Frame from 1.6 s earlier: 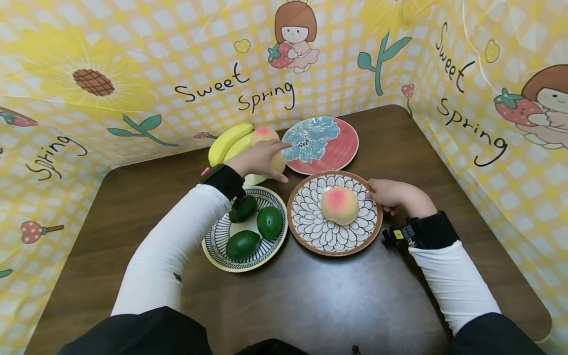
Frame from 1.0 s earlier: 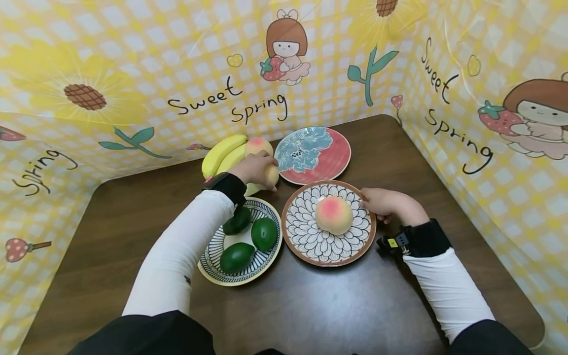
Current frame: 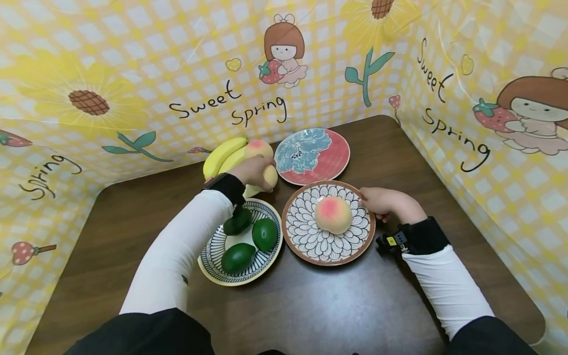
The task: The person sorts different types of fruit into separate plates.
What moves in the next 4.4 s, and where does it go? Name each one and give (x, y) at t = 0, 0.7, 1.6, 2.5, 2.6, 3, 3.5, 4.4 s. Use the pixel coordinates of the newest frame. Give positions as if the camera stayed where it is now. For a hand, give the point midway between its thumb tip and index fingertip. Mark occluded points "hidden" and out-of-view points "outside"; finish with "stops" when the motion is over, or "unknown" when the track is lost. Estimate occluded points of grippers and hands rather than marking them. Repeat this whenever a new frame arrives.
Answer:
yellow-pink peach: (268, 177) (277, 177) (298, 180) (313, 194) (314, 194) (317, 195) (328, 204) (330, 208)
yellow-pink peach: (334, 215) (334, 215) (334, 215) (334, 215) (334, 215) (337, 217) (346, 227) (345, 231)
left hand: (265, 179) (274, 181) (295, 183) (310, 196) (311, 196) (314, 197) (324, 206) (326, 209)

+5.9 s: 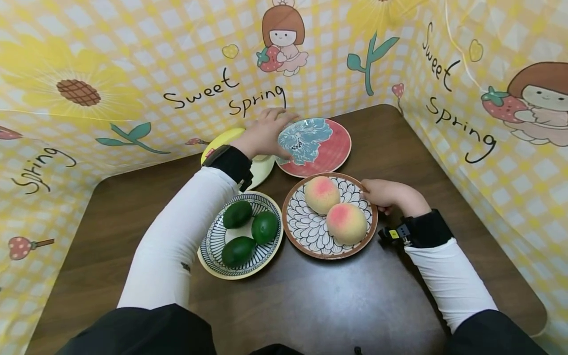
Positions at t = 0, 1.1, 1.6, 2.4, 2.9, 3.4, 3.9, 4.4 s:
yellow-pink peach: hidden (263, 145) (263, 146) (261, 148) (279, 153) (302, 201) (311, 222) (312, 226)
left hand: (287, 137) (261, 141) (259, 145) (258, 146) (277, 155) (301, 205) (307, 229) (310, 238)

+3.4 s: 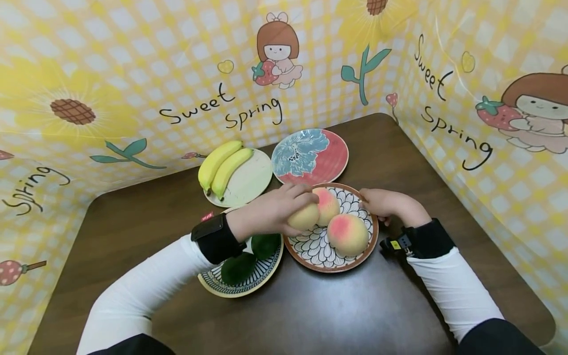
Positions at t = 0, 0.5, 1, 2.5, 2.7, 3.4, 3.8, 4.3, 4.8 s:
yellow-pink peach: (302, 214) (312, 235) (314, 239) (310, 236) stops
yellow banana: (217, 159) (217, 159) (217, 159) (217, 159) (217, 159) (217, 159) (218, 154) (216, 154) (242, 137)
left hand: (302, 218) (309, 242) (311, 251) (202, 134) (192, 149) (207, 159) (205, 161) (203, 159) (233, 144)
right hand: (348, 205) (348, 206) (348, 205) (353, 199) (376, 172) (342, 153) (332, 158) (331, 153) (331, 153)

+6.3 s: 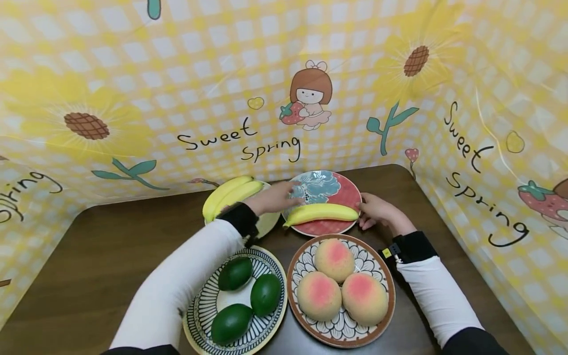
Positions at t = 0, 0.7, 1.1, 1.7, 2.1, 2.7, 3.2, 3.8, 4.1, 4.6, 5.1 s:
yellow banana: (238, 195) (242, 198) (271, 174) (318, 195) stops
left hand: (291, 192) (233, 202) (263, 176) (308, 191) (308, 193) (305, 194) (275, 170) (217, 175) (217, 189) (214, 198) (209, 190)

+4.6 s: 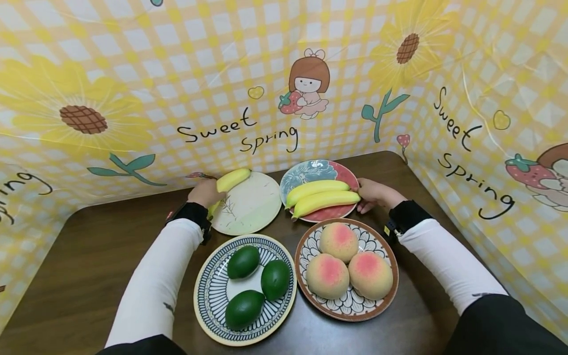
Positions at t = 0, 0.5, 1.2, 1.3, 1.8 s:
yellow banana: (223, 184) (220, 182) (269, 163) (281, 161) (311, 167)
left hand: (214, 191) (208, 184) (259, 164) (271, 162) (298, 167)

